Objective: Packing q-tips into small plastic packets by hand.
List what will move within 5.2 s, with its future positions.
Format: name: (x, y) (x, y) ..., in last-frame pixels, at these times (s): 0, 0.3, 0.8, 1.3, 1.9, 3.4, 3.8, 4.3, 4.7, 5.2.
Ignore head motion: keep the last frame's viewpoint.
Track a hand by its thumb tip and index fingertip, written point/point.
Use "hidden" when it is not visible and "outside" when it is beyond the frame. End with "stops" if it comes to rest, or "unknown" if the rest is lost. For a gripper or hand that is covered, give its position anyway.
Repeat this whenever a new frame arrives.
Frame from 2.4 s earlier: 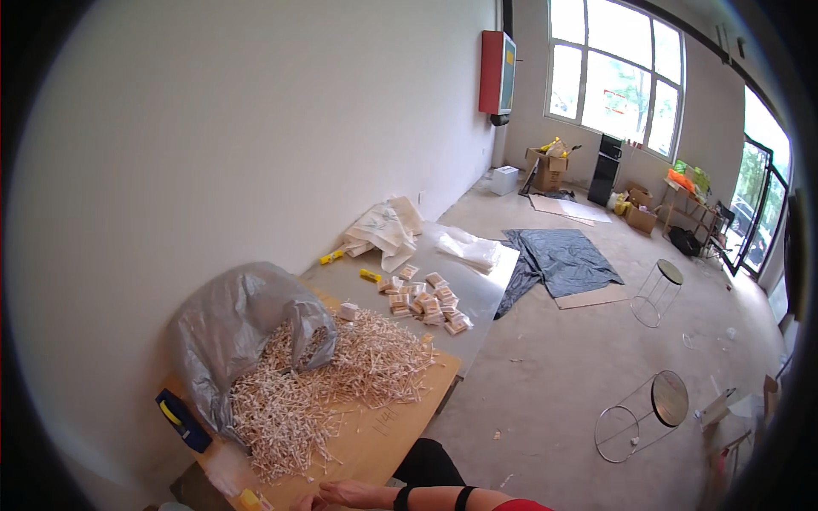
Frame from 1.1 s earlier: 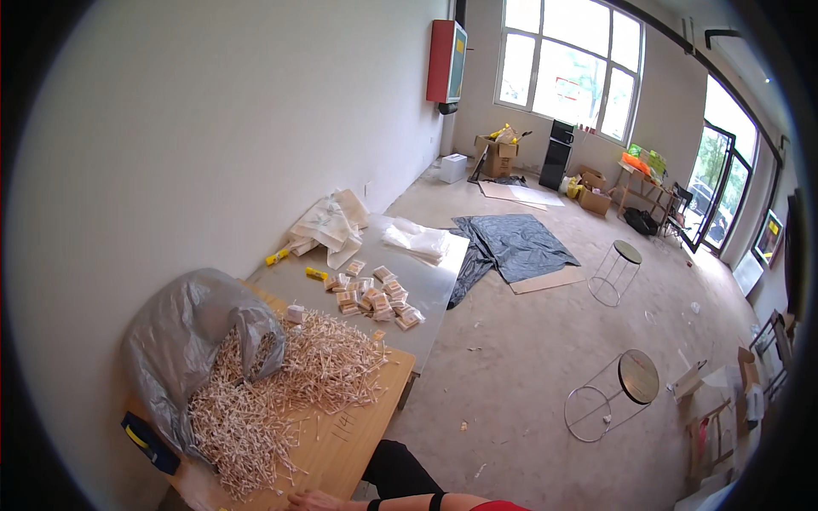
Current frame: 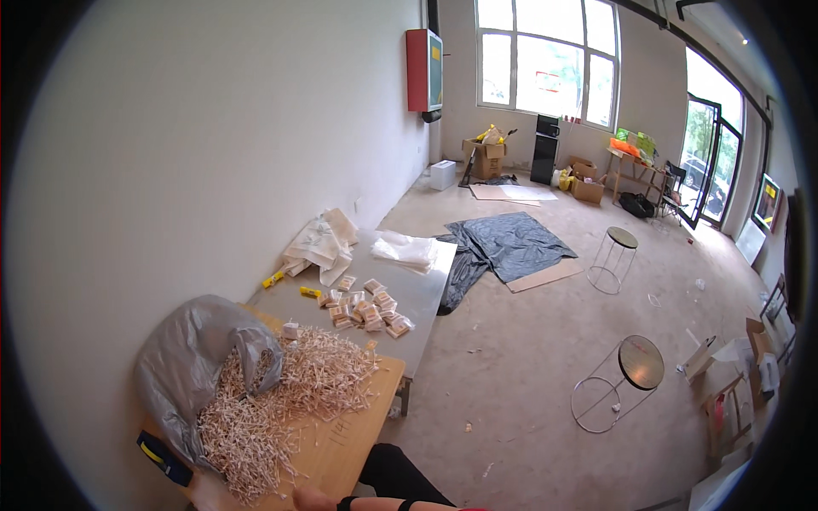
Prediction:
filled clear packet of q-tips: hidden hidden hidden (276, 502) outside outside outside outside outside outside
left hand: outside/(293, 508) outside (296, 509)/(294, 507) outside/(246, 503) outside outside outside outside outside outside
right hand: outside/(302, 505) (302, 505)/(299, 501) (296, 509)/(300, 503) (290, 500)/(284, 502) outside outside outside outside outside outside

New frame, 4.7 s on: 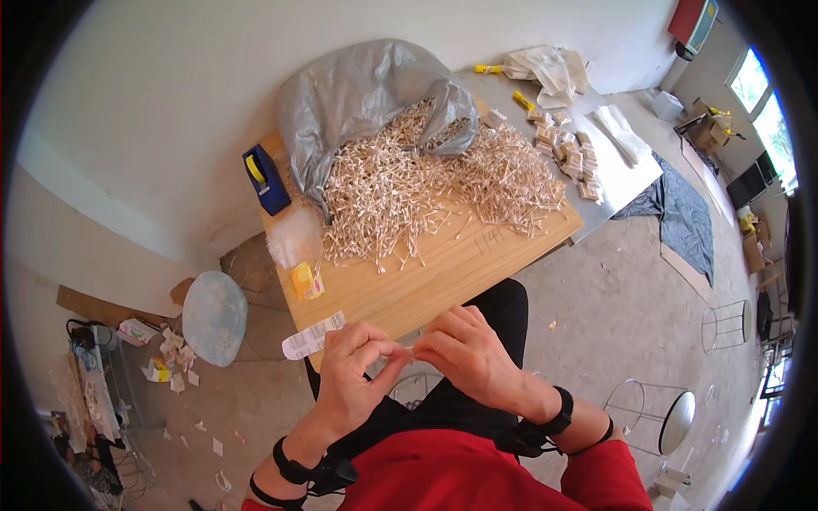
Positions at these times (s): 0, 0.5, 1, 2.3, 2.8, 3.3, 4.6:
filled clear packet of q-tips: (409, 346) (405, 347) hidden hidden hidden hidden (542, 209)
left hand: (403, 360)/(396, 354) (398, 367)/(390, 361) (407, 367)/(399, 361) (384, 316)/(379, 313) (378, 312)/(374, 311) (370, 309)/(367, 306) (430, 315)/(431, 311)
right hand: (422, 360)/(424, 352) (427, 367)/(427, 357) (422, 367)/(421, 360) (392, 316)/(395, 312) (383, 311)/(388, 307) (385, 313)/(388, 308) (557, 217)/(552, 220)

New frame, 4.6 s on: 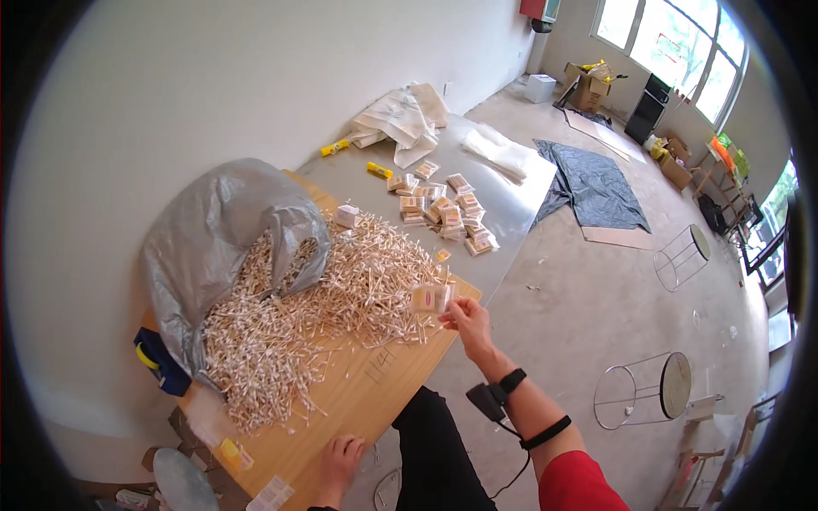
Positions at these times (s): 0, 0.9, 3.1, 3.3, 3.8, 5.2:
empty clear plastic packet: hidden hidden (205, 430) (215, 463) (236, 505) outside
left hand: (360, 447)/(359, 444) (376, 449)/(373, 440) (202, 441)/(197, 440) (208, 468)/(196, 458) outside outside
right hand: (449, 301)/(446, 305) (446, 345)/(441, 340) (425, 424)/(417, 423) (355, 444)/(342, 438) (269, 501)/(270, 503) (284, 510)/(278, 510)

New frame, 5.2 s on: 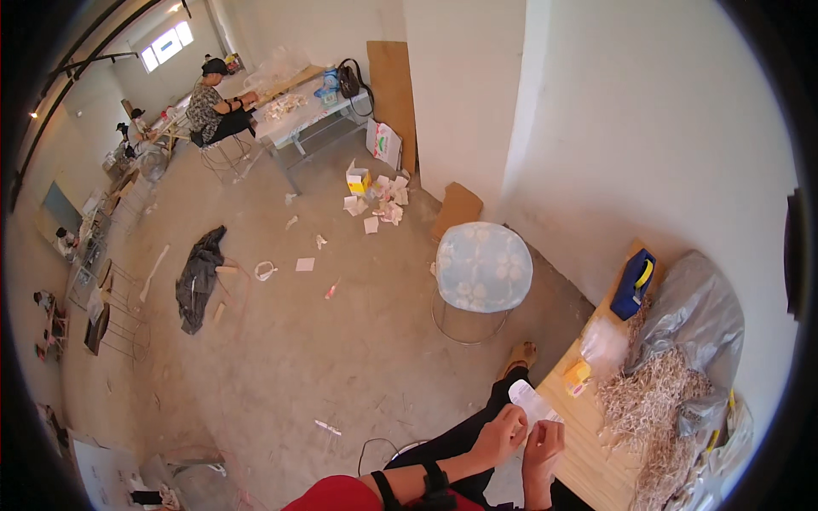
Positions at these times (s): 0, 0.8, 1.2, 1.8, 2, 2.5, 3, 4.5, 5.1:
empty clear plastic packet: (533, 413) (509, 365) (513, 367) (508, 377) (515, 390) stops
small bunch of wooden q-tips: hidden hidden hidden hidden hidden hidden (593, 433) (580, 447) (573, 441)
left hand: (524, 429)/(524, 421) (502, 380)/(500, 377) (505, 391)/(506, 385) (494, 395)/(475, 374) (509, 404)/(502, 405) (508, 404)/(503, 402) (479, 418)/(474, 418) (569, 439)/(571, 433) (543, 442)/(549, 440)
right hand: (536, 428)/(539, 424) (510, 441)/(525, 427) (528, 398)/(535, 385) (518, 385)/(520, 377) (521, 386)/(522, 384) (527, 389)/(528, 390) (589, 430)/(591, 433) (579, 453)/(588, 452) (579, 453)/(583, 452)

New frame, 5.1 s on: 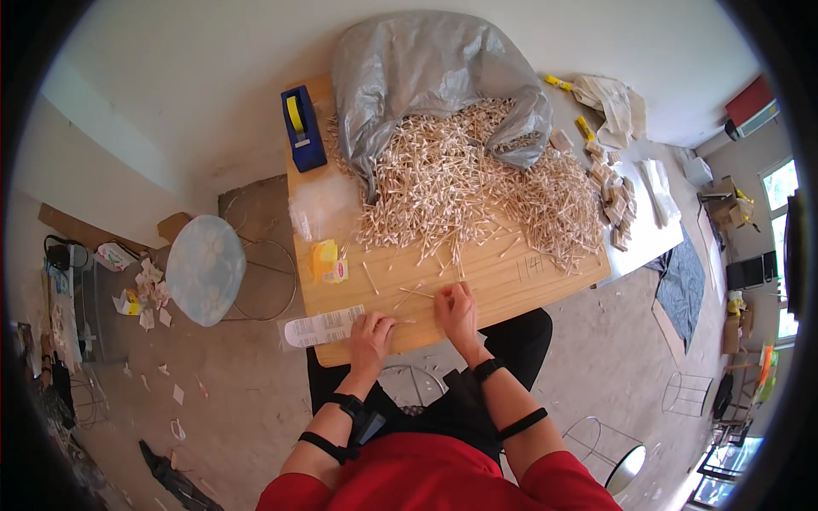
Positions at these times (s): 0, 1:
small bunch of wooden q-tips: (421, 294) (402, 316)
right hand: (440, 296)/(443, 290) (405, 310)/(409, 306)

